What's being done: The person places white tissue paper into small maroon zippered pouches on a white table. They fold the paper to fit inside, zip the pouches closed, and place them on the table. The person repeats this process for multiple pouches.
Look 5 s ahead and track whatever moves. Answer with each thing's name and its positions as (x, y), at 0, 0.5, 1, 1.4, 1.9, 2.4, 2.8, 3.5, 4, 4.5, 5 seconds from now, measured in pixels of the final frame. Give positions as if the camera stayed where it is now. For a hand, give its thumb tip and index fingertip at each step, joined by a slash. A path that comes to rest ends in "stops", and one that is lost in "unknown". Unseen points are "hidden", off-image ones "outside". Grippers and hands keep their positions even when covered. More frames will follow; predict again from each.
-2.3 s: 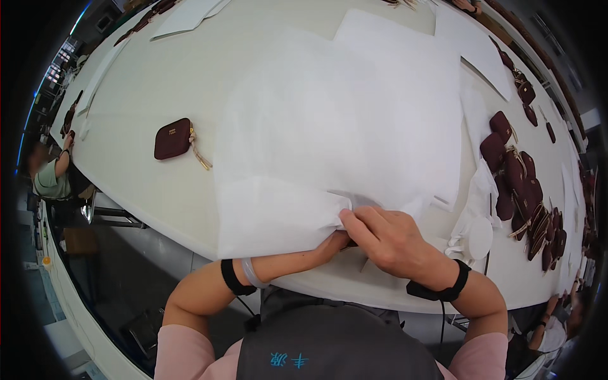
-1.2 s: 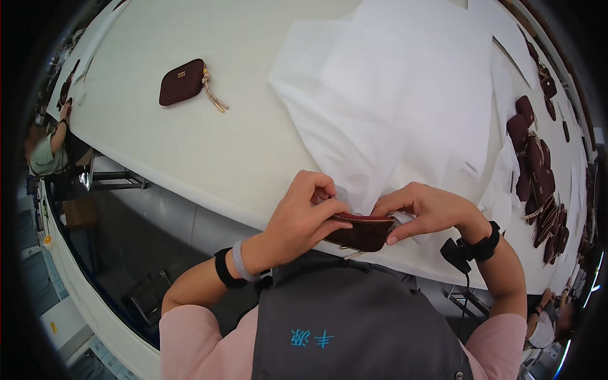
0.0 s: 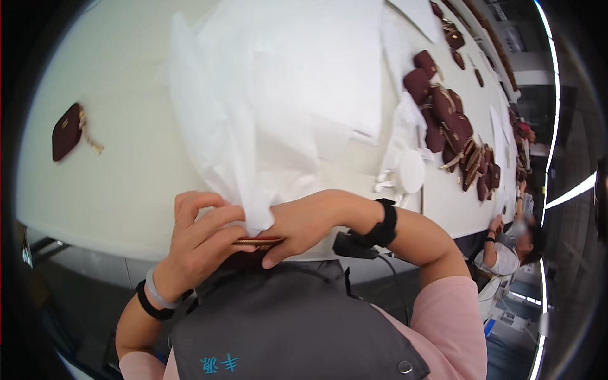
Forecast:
maroon zippered pouch: (252, 253) (259, 253) (265, 250) (265, 250) (259, 251) (264, 255) (259, 251) (259, 243) (255, 249) (262, 242) (283, 226)
white tissue paper sheet: (242, 142) (241, 141) (232, 146) (229, 145) (228, 155) (228, 141) (240, 148) (259, 149) (254, 157) (278, 135) (391, 116)
left hand: (248, 249)/(239, 232) (248, 251)/(252, 234) (254, 248)/(259, 233) (255, 248)/(259, 233) (253, 244)/(257, 227) (253, 249)/(247, 235) (256, 247)/(244, 236) (246, 231)/(237, 221) (235, 238)/(228, 231) (273, 217)/(267, 201) (282, 235)/(265, 168)
right hand: (266, 269)/(256, 255) (364, 109)/(356, 94) (430, 94)/(436, 89) (430, 100)/(433, 88) (322, 224)/(302, 210) (267, 226)/(264, 221) (293, 267)/(281, 245) (275, 209)/(274, 170) (265, 228)/(262, 228) (287, 222)/(242, 207) (320, 234)/(296, 176)

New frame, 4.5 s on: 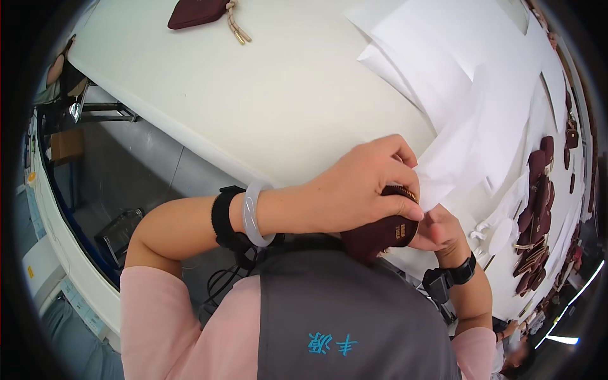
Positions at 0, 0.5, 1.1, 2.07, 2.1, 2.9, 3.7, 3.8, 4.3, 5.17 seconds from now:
maroon zippered pouch: (385, 231) (432, 233) (443, 235) (426, 228) (428, 231) (446, 228) (433, 177) (428, 171) (454, 158) (489, 220)
white tissue paper sheet: (456, 147) (553, 204) (557, 251) (537, 269) (538, 279) (518, 283) (534, 235) (531, 226) (534, 238) (535, 283)
left hand: (408, 214)/(410, 196) (447, 245)/(479, 185) (461, 247)/(495, 201) (450, 264)/(484, 200) (451, 268)/(486, 208) (454, 251)/(496, 194) (448, 190)/(454, 136) (446, 183)/(451, 133) (457, 202)/(453, 135) (483, 273)/(522, 167)
right hand: (422, 227)/(383, 187) (448, 254)/(444, 190) (444, 270)/(451, 201) (450, 254)/(441, 197) (454, 259)/(444, 203) (481, 214)/(447, 176) (482, 158)/(438, 141) (479, 159)/(435, 137) (511, 158)/(466, 120) (537, 233)/(509, 159)

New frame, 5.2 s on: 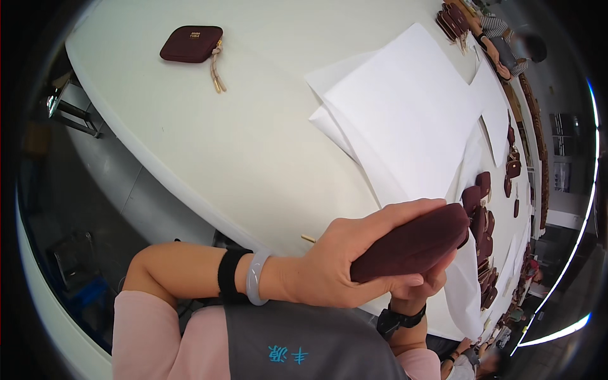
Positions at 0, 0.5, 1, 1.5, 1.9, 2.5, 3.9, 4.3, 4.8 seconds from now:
maroon zippered pouch: (413, 244) (429, 230) (403, 201) (382, 186) hidden hidden (312, 190) (332, 201) (311, 155)
white tissue paper sheet: (464, 285) (460, 286) (440, 299) (444, 283) (420, 284) (388, 194) (423, 210) (409, 231) (422, 167)
left hand: (412, 282)/(436, 201) (425, 275)/(442, 189) (402, 228)/(397, 175) (335, 203)/(338, 143) (346, 202)/(362, 190) (360, 195)/(371, 182) (316, 181)/(312, 158) (332, 190)/(333, 168) (292, 118)/(326, 115)
right hand: (462, 250)/(430, 197) (467, 251)/(441, 198) (406, 219)/(402, 181) (387, 176)/(385, 161) (366, 217)/(372, 213) (336, 202)/(336, 186) (360, 228)/(365, 206) (337, 231)/(339, 216) (398, 233)/(405, 212)

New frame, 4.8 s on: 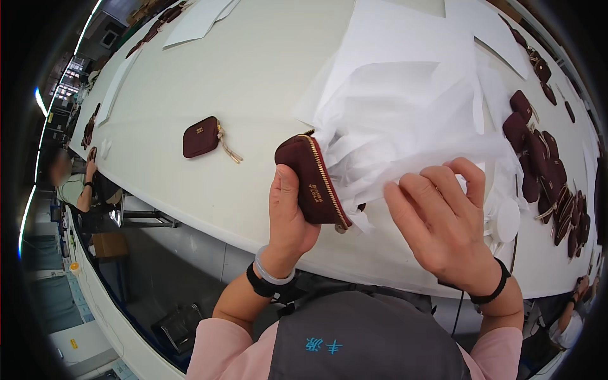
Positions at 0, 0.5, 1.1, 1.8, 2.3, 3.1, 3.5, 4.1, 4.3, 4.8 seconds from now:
maroon zippered pouch: (311, 180) (298, 178) (354, 215) (387, 248) (377, 273) (375, 275) (379, 275) (390, 277) (396, 236) (378, 222)
white tissue paper sheet: (404, 138) (400, 121) (428, 153) (405, 169) (406, 212) (409, 210) (400, 208) (425, 213) (432, 191) (425, 158)
left hand: (275, 164)/(309, 142) (256, 162)/(297, 134) (374, 244)/(342, 170) (370, 240)/(364, 221) (361, 265)/(359, 258) (367, 264)/(362, 264) (364, 264)/(359, 258) (398, 260)/(398, 255) (389, 246)/(389, 194) (383, 230)/(381, 194)
right hand: (409, 213)/(398, 192) (389, 230)/(377, 206) (390, 257)/(361, 202) (391, 239)/(380, 237) (383, 283)/(372, 259) (381, 293)/(378, 281) (385, 289)/(386, 280) (402, 282)/(414, 275) (404, 247)/(393, 234) (386, 246)/(372, 227)

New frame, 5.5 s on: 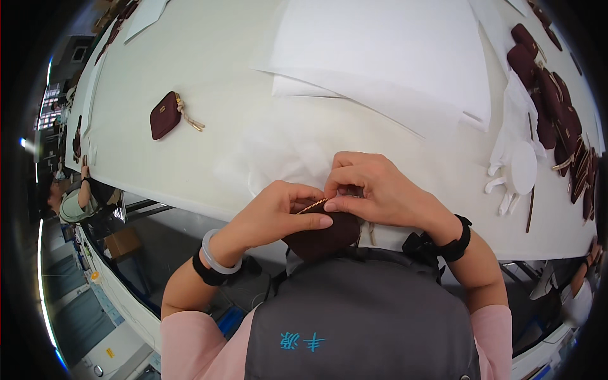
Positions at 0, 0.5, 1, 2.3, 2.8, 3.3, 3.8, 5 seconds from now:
maroon zippered pouch: (325, 234) (334, 237) (333, 236) (340, 208) (354, 222) (345, 219) (350, 227) (357, 237)
white tissue paper sheet: (275, 166) (282, 160) (285, 164) (277, 161) (294, 153) (295, 149) (318, 156) (364, 188)
left hand: (329, 220)/(334, 206) (320, 239)/(320, 245) (320, 227)/(323, 238) (317, 173)/(343, 182) (365, 212)/(364, 203) (359, 201)/(363, 209) (358, 206)/(359, 215) (336, 222)/(322, 207)
right hand: (331, 205)/(334, 194) (327, 217)/(332, 210) (327, 206)/(334, 200) (354, 181)/(356, 143) (377, 221)/(366, 194) (374, 213)/(365, 193) (370, 210)/(361, 197) (393, 214)/(390, 200)

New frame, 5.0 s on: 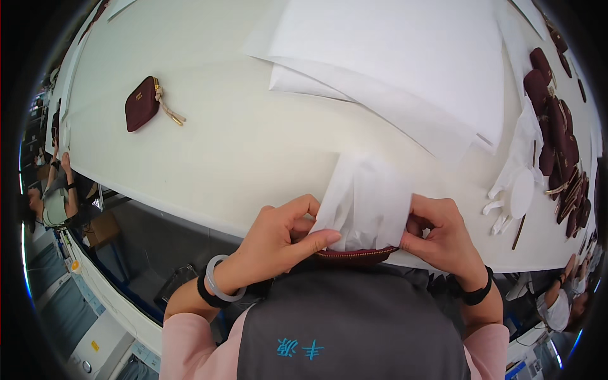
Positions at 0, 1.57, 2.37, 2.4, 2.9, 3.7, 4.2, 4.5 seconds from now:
maroon zippered pouch: (355, 256) (375, 199) (381, 229) (381, 230) (380, 232) (381, 235) (380, 234) (382, 214)
white tissue paper sheet: (366, 204) (376, 218) (378, 224) (377, 225) (393, 237) (383, 241) (380, 234) (381, 216)
left hand: (333, 239)/(318, 221) (343, 235)/(343, 216) (351, 235)/(364, 224) (353, 243)/(365, 229) (347, 235)/(346, 231) (335, 249)/(359, 237) (334, 244)/(354, 234) (330, 228)/(346, 212)
right hand: (394, 232)/(392, 218) (416, 238)/(408, 226) (411, 249)/(417, 236) (406, 248)/(414, 234) (425, 240)/(423, 234) (414, 261)/(410, 246) (420, 253)/(407, 246) (423, 247)/(412, 227)

